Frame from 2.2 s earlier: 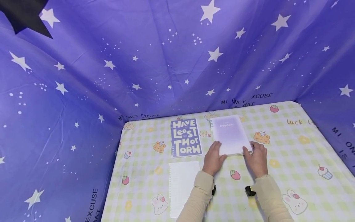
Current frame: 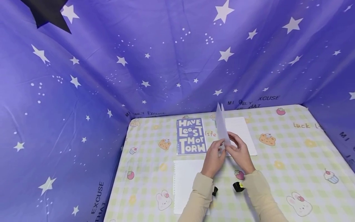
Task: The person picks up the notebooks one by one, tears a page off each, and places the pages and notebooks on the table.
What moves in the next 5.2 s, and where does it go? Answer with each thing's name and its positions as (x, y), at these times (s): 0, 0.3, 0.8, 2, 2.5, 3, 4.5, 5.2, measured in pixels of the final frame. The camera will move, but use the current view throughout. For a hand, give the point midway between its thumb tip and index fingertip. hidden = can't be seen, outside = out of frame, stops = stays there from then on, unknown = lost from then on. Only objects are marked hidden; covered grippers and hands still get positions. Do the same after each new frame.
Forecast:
lavender gradient spiral notebook: (230, 134) (228, 134) (224, 134) (221, 136) (221, 136) (220, 136) (218, 137) hidden
white lined notebook page: (241, 134) (241, 134) (241, 134) (241, 134) (241, 134) (241, 134) (241, 134) (230, 132)
left hand: (230, 144) (223, 141) (213, 137) (198, 149) (202, 147) (228, 148) (229, 152) unknown
right hand: (231, 139) (225, 141) (219, 145) (215, 156) (218, 152) (233, 133) (239, 119) (241, 117)

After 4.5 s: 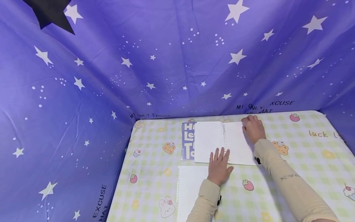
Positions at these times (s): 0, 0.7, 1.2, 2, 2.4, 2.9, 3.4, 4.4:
white lined notebook page: (240, 142) (241, 143) (242, 143) (242, 145) (241, 145) (240, 148) (240, 154) (246, 166)
right hand: (249, 124) (251, 123) (251, 122) (239, 141) (238, 145) (238, 152) (242, 159) (259, 177)

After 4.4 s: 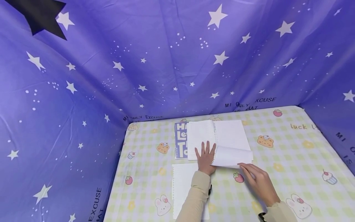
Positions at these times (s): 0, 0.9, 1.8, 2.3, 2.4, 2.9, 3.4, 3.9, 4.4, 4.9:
white lined notebook page: (232, 156) (235, 172) (237, 190) (235, 189) (236, 186) (239, 175) (242, 181) (243, 187) stops
left hand: (222, 152) (222, 151) (224, 151) (219, 152) (217, 155) (228, 176) (229, 184) (229, 190) stops
right hand: (246, 168) (251, 185) (253, 191) (254, 182) (255, 178) (262, 165) (260, 160) (254, 161) (252, 161) (251, 161)

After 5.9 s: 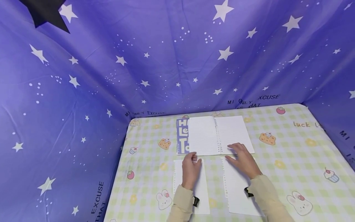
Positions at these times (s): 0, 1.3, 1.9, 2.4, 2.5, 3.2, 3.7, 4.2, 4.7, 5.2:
lavender gradient spiral notebook: (219, 135) (219, 135) (219, 135) (219, 135) (220, 135) (220, 134) (222, 133) (225, 133) (228, 132) (230, 131)
left hand: (203, 157) (197, 153) (197, 151) (197, 148) (198, 148) (202, 145) (207, 143) (213, 142) (222, 144) (228, 145)
right hand: (232, 152) (219, 150) (217, 150) (210, 148) (208, 148) (205, 147) (209, 144) (216, 140) (224, 139) (232, 139)

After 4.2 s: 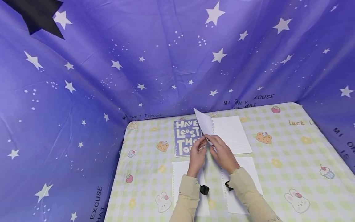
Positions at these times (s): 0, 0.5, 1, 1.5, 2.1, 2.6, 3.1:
lavender gradient spiral notebook: (222, 133) (225, 133) (226, 132) (227, 131) (229, 131) (230, 131) (231, 133)
left hand: (210, 143) (219, 144) (225, 146) (228, 149) (231, 151) (233, 154) (234, 156)
right hand: (213, 141) (220, 140) (229, 139) (236, 139) (244, 140) (249, 143) (252, 146)

